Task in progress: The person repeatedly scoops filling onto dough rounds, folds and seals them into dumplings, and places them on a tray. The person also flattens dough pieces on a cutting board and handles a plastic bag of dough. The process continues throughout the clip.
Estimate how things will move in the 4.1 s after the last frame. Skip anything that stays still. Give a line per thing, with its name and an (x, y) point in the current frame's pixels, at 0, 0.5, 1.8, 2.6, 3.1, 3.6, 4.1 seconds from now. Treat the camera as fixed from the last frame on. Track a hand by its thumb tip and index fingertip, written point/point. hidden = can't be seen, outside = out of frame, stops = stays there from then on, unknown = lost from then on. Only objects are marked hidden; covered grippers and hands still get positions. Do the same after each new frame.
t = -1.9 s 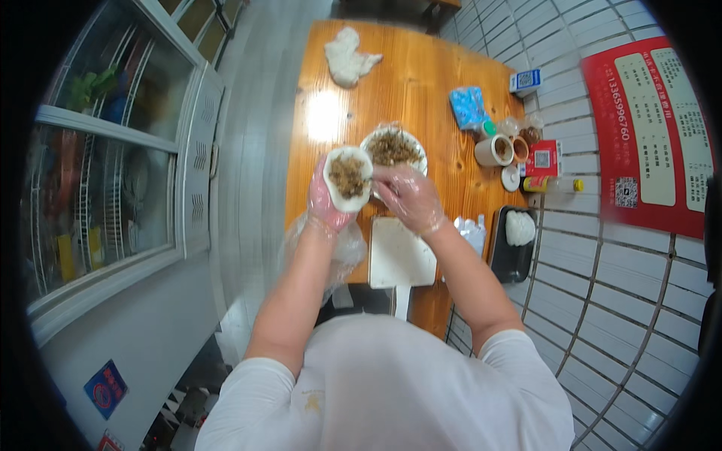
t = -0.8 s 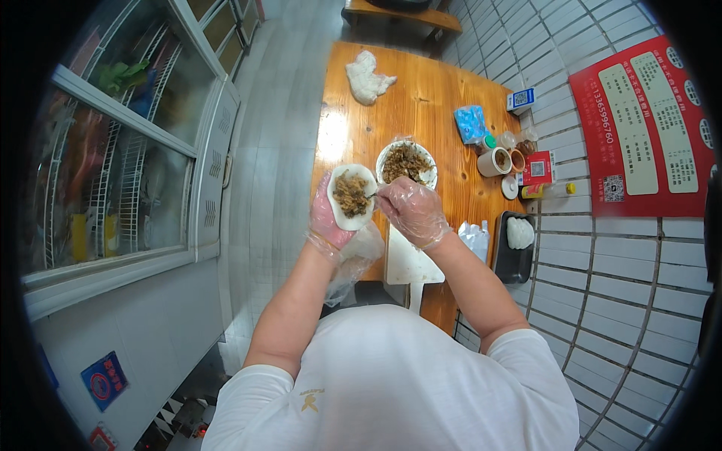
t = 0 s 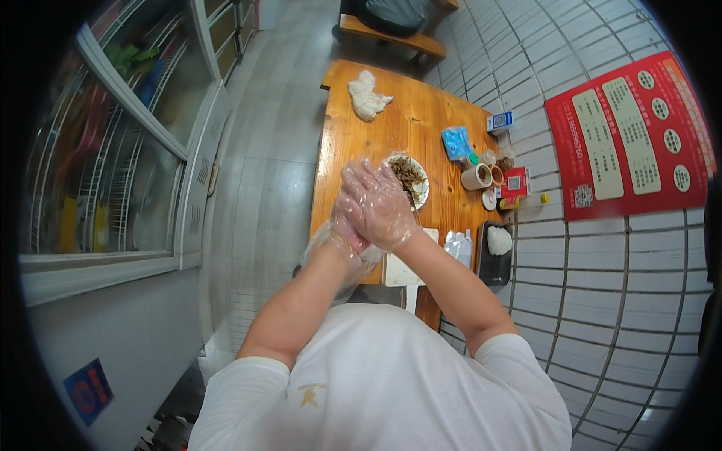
filled white dumpling: (367, 201) (370, 199) (493, 330) (517, 337) (505, 340) (485, 351) (482, 345)
left hand: (342, 179)/(369, 171) (343, 176)/(384, 176) (484, 298)/(516, 294) (506, 356)/(533, 326) (506, 353)/(518, 302) (493, 350)/(503, 322) (493, 362)/(509, 311)
right hand: (353, 192)/(349, 172) (385, 253)/(374, 237) (499, 355)/(518, 338) (537, 318)/(526, 312) (525, 329)/(519, 320) (498, 336)/(499, 328) (494, 336)/(490, 325)

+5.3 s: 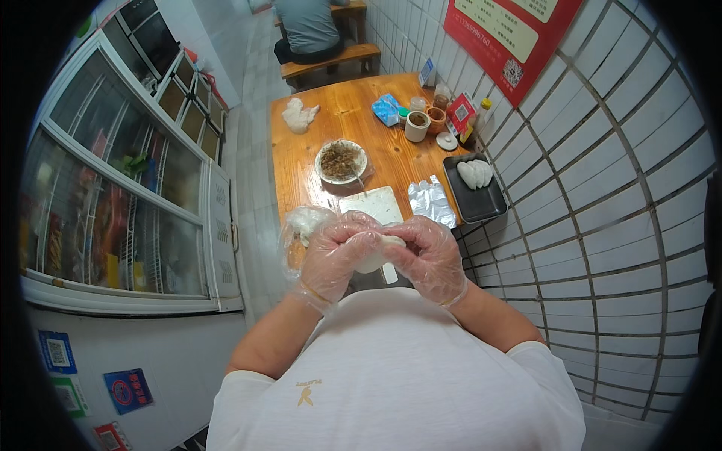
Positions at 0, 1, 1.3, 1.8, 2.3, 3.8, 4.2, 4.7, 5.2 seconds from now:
filled white dumpling: (377, 253) (381, 255) (375, 267) (380, 266) (382, 227) (407, 216) (425, 273) (418, 224) (466, 242)
small clear plastic bag: hidden hidden hidden hidden hidden hidden hidden (434, 209) (445, 237)
left hand: (373, 241)/(380, 239) (379, 219)/(377, 229) (377, 229)/(375, 243) (368, 234)/(363, 248) (351, 216)/(363, 234) (349, 206)/(357, 200) (408, 231)/(414, 228) (422, 196)/(422, 191) (438, 195)/(436, 187)
right hand: (384, 254)/(385, 237) (383, 257)/(383, 212) (373, 267)/(376, 216) (378, 257)/(378, 215) (397, 226)/(379, 201) (429, 194)/(403, 188) (429, 254)/(415, 259) (422, 231)/(422, 220) (472, 237)/(464, 230)

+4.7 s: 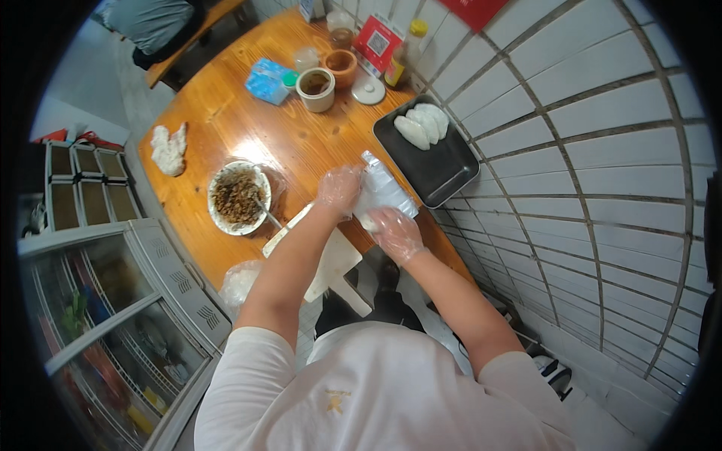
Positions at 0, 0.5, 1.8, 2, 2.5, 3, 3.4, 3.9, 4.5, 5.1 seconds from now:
filled white dumpling: (369, 223) (442, 267) (488, 318) (479, 331) (484, 341) (531, 304) (430, 249) (446, 293) (469, 364) (466, 360)
small clear plastic bag: (381, 194) (412, 269) (424, 297) (395, 317) (410, 332) (412, 288) (416, 272) (481, 358) (494, 352) (466, 359)
left hand: (359, 182)/(358, 172) (381, 185)/(375, 169) (366, 271)/(345, 284) (367, 286)/(347, 294) (334, 320)/(320, 294) (378, 309)/(361, 243) (411, 325)/(429, 288) (462, 370)/(482, 351) (482, 362)/(471, 337) (466, 362)/(460, 354)
right hand: (376, 230)/(372, 216) (448, 264)/(433, 241) (487, 316)/(474, 289) (475, 337)/(467, 286) (484, 339)/(467, 311) (571, 285)/(539, 256) (454, 212)/(415, 218) (482, 324)/(420, 304) (532, 358)/(468, 300) (462, 354)/(458, 313)

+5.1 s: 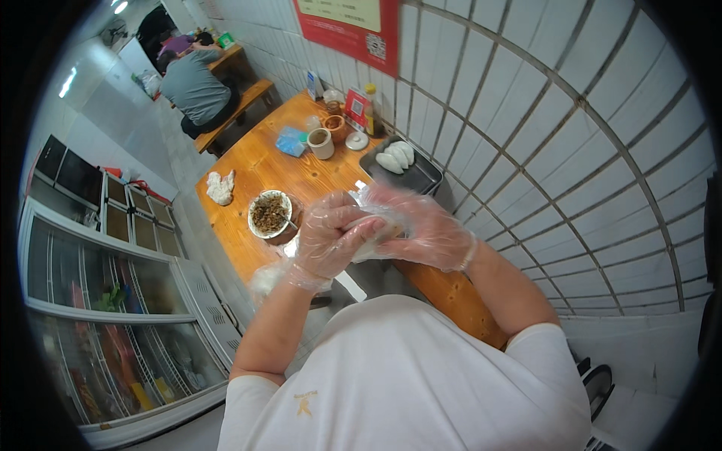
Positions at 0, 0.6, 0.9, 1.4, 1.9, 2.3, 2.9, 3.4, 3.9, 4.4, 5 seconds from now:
filled white dumpling: (381, 229) (385, 231) (397, 206) (375, 251) (338, 250) (388, 187) (383, 169) stops
small clear plastic bag: (381, 228) (388, 255) (388, 232) (373, 251) (338, 251) (388, 188) (383, 169) stops
left hand: (379, 226)/(373, 221) (380, 246)/(377, 238) (359, 241)/(338, 214) (361, 261)/(360, 253) (341, 256)/(334, 248) (342, 210)/(337, 215) (263, 326)/(265, 328) (292, 297)/(281, 291) (297, 290)/(277, 290) (293, 307)/(291, 311) (240, 307)/(218, 296)
right hand: (387, 238)/(381, 211) (388, 238)/(388, 196) (404, 210)/(411, 184) (363, 269)/(363, 233) (348, 248)/(354, 235) (386, 193)/(390, 192) (366, 185)/(370, 184) (284, 259)/(288, 256) (291, 291)/(272, 278) (287, 289)/(274, 281) (227, 281)/(226, 292)

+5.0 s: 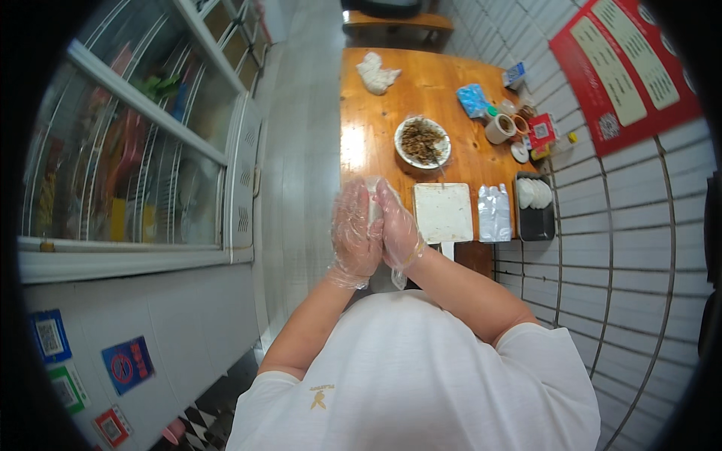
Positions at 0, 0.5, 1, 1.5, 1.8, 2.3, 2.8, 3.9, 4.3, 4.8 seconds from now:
small white dough ball: (373, 206) (434, 224) (389, 247) (368, 209) (382, 211) (431, 218) (462, 256) (511, 193) (463, 224) (445, 242)
left hand: (376, 219)/(364, 189) (341, 212)/(347, 219) (382, 221)/(372, 215) (357, 224)/(352, 228) (354, 205)/(360, 208) (447, 220)/(432, 193) (488, 261)/(483, 224) (333, 189)/(331, 199) (366, 180)/(378, 186) (426, 191)/(467, 191)
right hand: (386, 182)/(357, 187) (441, 182)/(431, 202) (385, 238)/(379, 236) (366, 187)/(358, 200) (354, 196)/(357, 191) (434, 213)/(424, 205) (496, 238)/(441, 221) (501, 192)/(504, 167) (480, 211)/(461, 206) (423, 218)/(440, 183)

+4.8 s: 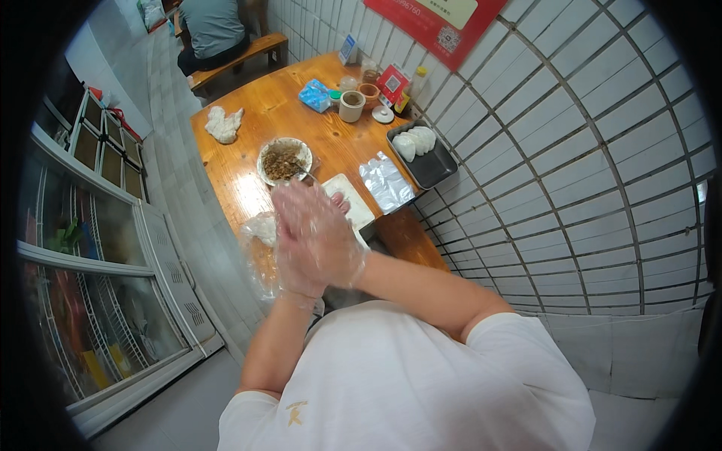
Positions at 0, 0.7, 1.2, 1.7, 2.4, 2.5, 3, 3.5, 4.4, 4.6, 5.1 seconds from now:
small white dough ball: (337, 239) (337, 265) hidden hidden hidden hidden hidden hidden hidden hidden hidden
white dough press with handle: (346, 203) (346, 203) (333, 202) (316, 164) (332, 211) (330, 214) (326, 220) (326, 223) (331, 219) (332, 215) (321, 186)
left hand: (274, 212)/(318, 186) (309, 241)/(329, 241) (341, 259)/(330, 263) (370, 223)/(364, 214) (350, 268)/(357, 239) (348, 252)/(364, 233) (348, 256)/(357, 245) (351, 259)/(358, 248) (357, 252)/(362, 241) (357, 250)/(363, 236) (318, 207)/(320, 207)
right hand: (285, 236)/(279, 198) (334, 256)/(338, 225) (358, 253)/(355, 228) (328, 172)/(335, 174) (359, 271)/(372, 256) (349, 268)/(359, 255) (347, 273)/(355, 263) (348, 274)/(354, 267) (353, 269)/(360, 264) (354, 265)/(367, 257) (345, 188)/(344, 182)

